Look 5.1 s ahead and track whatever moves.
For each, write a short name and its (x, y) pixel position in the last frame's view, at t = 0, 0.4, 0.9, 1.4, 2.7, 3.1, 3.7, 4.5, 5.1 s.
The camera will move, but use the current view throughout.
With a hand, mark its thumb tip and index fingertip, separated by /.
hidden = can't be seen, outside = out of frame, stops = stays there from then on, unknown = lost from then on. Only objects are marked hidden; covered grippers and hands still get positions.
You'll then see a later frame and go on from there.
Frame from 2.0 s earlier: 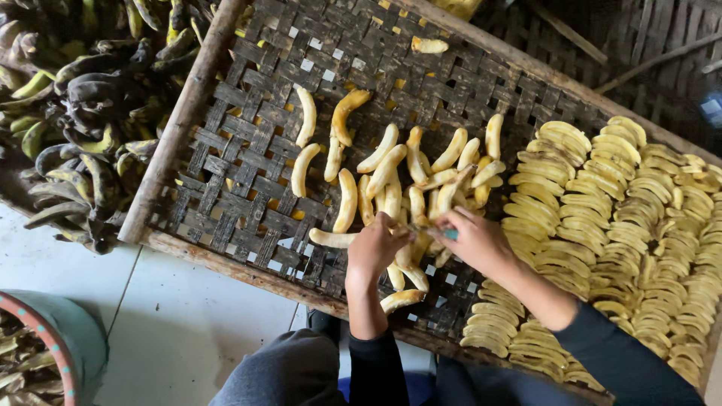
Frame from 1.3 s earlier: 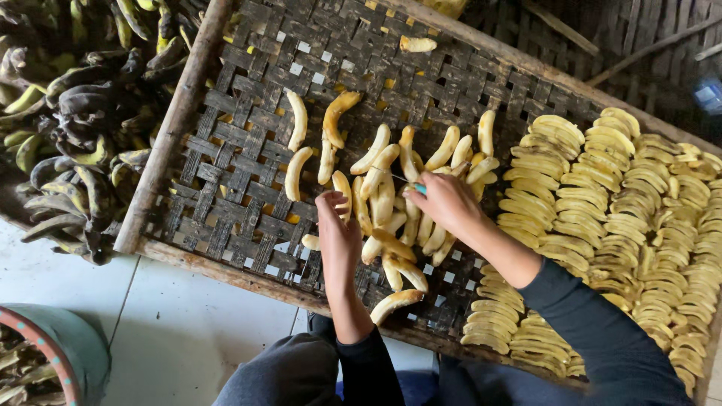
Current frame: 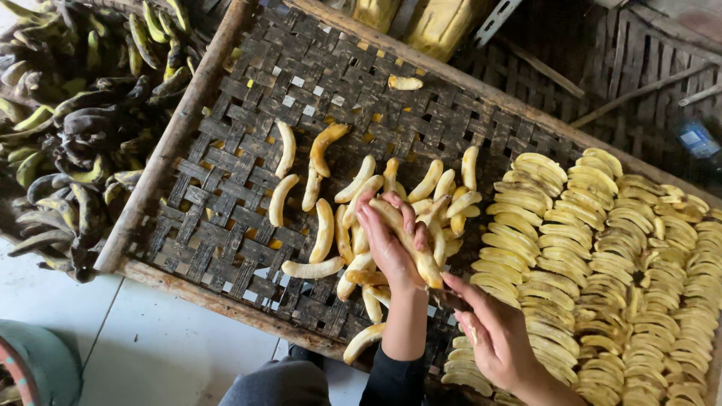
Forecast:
small knife with turquoise handle: (453, 301) (481, 299) (484, 306) hidden (482, 282) (572, 130) (572, 130) (537, 162) (566, 116)
long peeled banana: (404, 239) (443, 237) (457, 250) (479, 265) (462, 273) (452, 249) (446, 248) (519, 161) (549, 125)
left hand: (363, 209)/(371, 195) (395, 207)/(409, 194) (418, 215)/(430, 210) (447, 225)/(460, 224) (483, 233)/(513, 232) (462, 215)/(482, 203) (446, 208)/(461, 193) (438, 200)/(418, 182) (419, 196)/(402, 181)
right hand: (467, 308)/(451, 274) (500, 308)/(484, 272) (493, 301)/(483, 265) (501, 285)/(495, 253) (500, 270)/(480, 263) (558, 137)/(553, 131) (561, 139)/(561, 135) (528, 165)/(525, 163) (560, 122)/(557, 122)

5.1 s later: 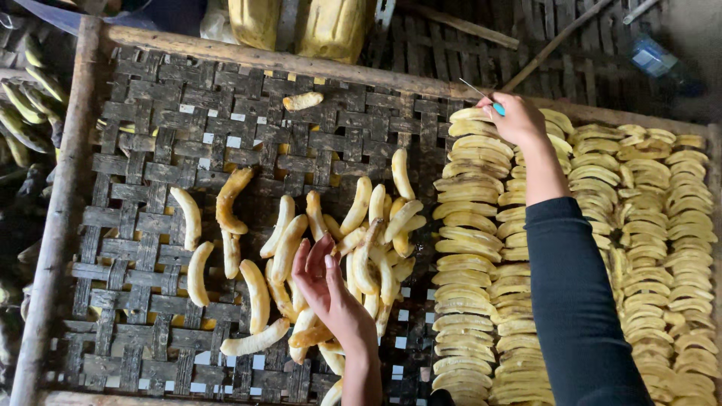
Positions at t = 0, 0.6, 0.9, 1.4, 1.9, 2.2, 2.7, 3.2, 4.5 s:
small knife with turquoise handle: (487, 99) (449, 102) (313, 132) (306, 126) (343, 334) (363, 331) (399, 271) (429, 220) (491, 136)
short peeled banana piece: (302, 101) (302, 101) (298, 104) (297, 140) (305, 300) (322, 309) (355, 296) (393, 253) (358, 283)
left hand: (327, 259)/(307, 242) (293, 275)/(274, 263) (277, 283)/(260, 275) (253, 281)/(243, 263) (263, 299)/(281, 289) (280, 304)/(301, 290) (324, 284)/(344, 271) (381, 266)/(383, 239) (338, 264)/(335, 235)
right hand: (483, 108)/(481, 107) (441, 114)/(438, 109) (323, 129)/(310, 96) (297, 141)/(311, 148) (358, 341)/(337, 299) (379, 338)/(347, 305) (379, 289)/(359, 267) (432, 232)/(433, 186) (470, 145)/(467, 150)

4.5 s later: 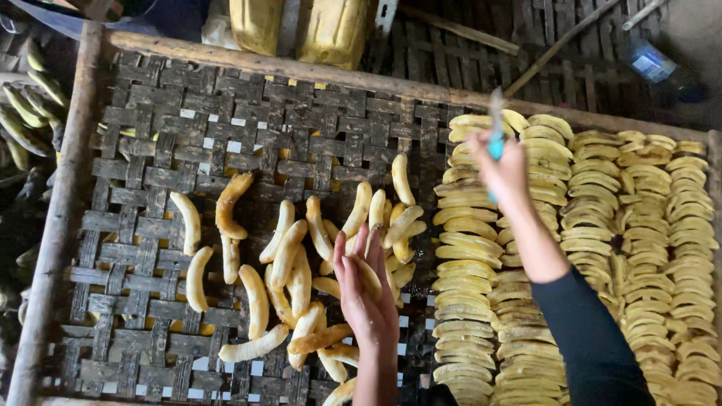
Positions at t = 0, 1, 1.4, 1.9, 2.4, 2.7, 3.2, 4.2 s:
small knife with turquoise handle: (496, 133) (518, 88) (525, 98) (455, 243) outside outside hidden hidden
short peeled banana piece: (365, 277) (502, 115) stops
left hand: (346, 258)/(342, 231) (351, 259)/(338, 239) (337, 267)/(325, 250) (279, 402)/(269, 369) unknown
right hand: (475, 142)/(473, 147) (507, 91)/(508, 92) (514, 104)/(520, 99) (448, 255)/(448, 238) outside outside (517, 344)/(521, 335) (465, 397)/(476, 387)

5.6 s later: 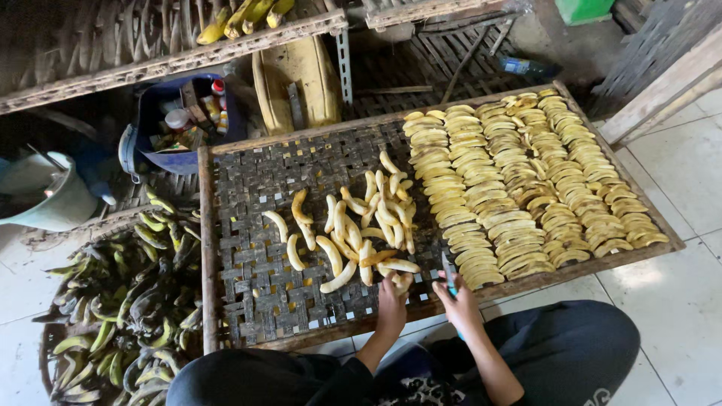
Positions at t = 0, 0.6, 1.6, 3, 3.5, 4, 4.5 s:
small knife with turquoise handle: (451, 282) (428, 297) hidden (328, 220) (345, 269) (332, 306) (326, 287)
curved peeled banana: (400, 282) (391, 260) (357, 292) (288, 318) (241, 307) stops
plump peeled banana: (340, 218) (340, 218) (340, 218) (337, 216) (321, 269) (317, 282) (319, 288)
left hand: (408, 289)/(395, 265) (364, 241)/(376, 228) (340, 262)/(353, 256) (295, 286)/(286, 278) (297, 265)/(309, 250) (282, 272)/(291, 266) (286, 275)/(294, 270)
right hand: (434, 284)/(439, 274) (431, 305)/(431, 275) (404, 312)/(394, 287) (319, 222)/(337, 198) (323, 263)/(327, 269) (340, 312)/(328, 291) (327, 307)/(314, 287)

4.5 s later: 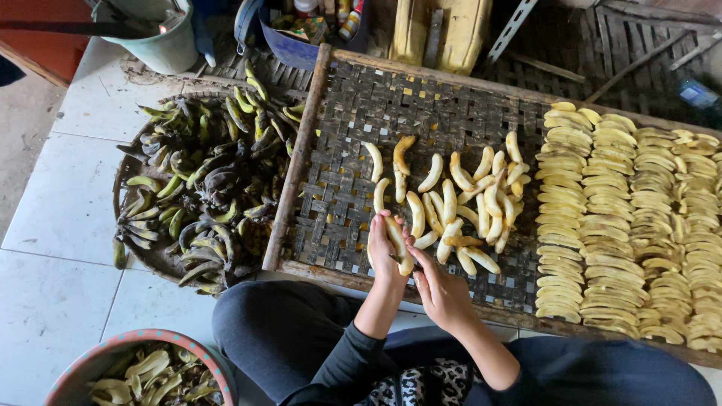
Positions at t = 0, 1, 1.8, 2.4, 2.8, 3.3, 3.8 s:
small knife with turquoise handle: (413, 248) (402, 212) (422, 248) (401, 276) (403, 255) (405, 233) (407, 214)
plump peeled banana: (398, 244) (370, 246) stops
pale peeled banana: (426, 239) (426, 239) (400, 245) (382, 244) (391, 248) (397, 260) (379, 241)
left hand: (377, 218)/(387, 216) (363, 223)/(376, 215) (379, 221)/(397, 204) (355, 222)/(367, 212) (369, 224)/(379, 223) (384, 233)/(393, 233) (388, 239)/(382, 223)
right hand: (417, 273)/(414, 248) (409, 221)/(414, 207) (405, 237)/(404, 239) (408, 283)/(402, 260) (409, 272)/(406, 248) (409, 259)/(400, 236) (407, 215)/(417, 196)

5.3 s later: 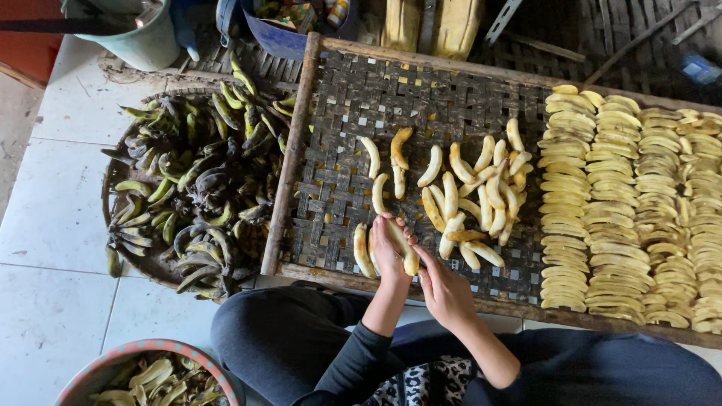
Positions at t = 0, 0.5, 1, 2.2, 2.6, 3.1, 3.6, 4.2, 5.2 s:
small knife with turquoise handle: hidden hidden (464, 231) (430, 282) hidden hidden hidden (439, 221) (445, 291)
yellowish peeled banana: (403, 245) (416, 257) (411, 243) hidden hidden hidden (396, 241) stops
browned peeled banana: (466, 236) (466, 236) hidden (416, 257) (415, 251) (418, 254) (422, 255) (408, 249) (337, 253)
pale peeled banana: (450, 233) (450, 233) (450, 233) (450, 233) (450, 233) (450, 233) (450, 233) hidden (421, 251)
left hand: (379, 219)/(388, 219) (405, 232)/(417, 228) (417, 250)/(414, 230) (390, 230)/(405, 220) (388, 225)/(402, 216) (393, 225)/(408, 222) (406, 228)/(417, 228) (400, 226)/(415, 216) (402, 228)/(415, 217)
right hand: (420, 271)/(419, 246) (426, 252)/(426, 233) (457, 247)/(463, 229) (441, 290)/(432, 264) (440, 283)/(435, 259) (439, 281)/(432, 256) (443, 261)/(427, 234) (432, 224)/(423, 196) (438, 256)/(427, 263)

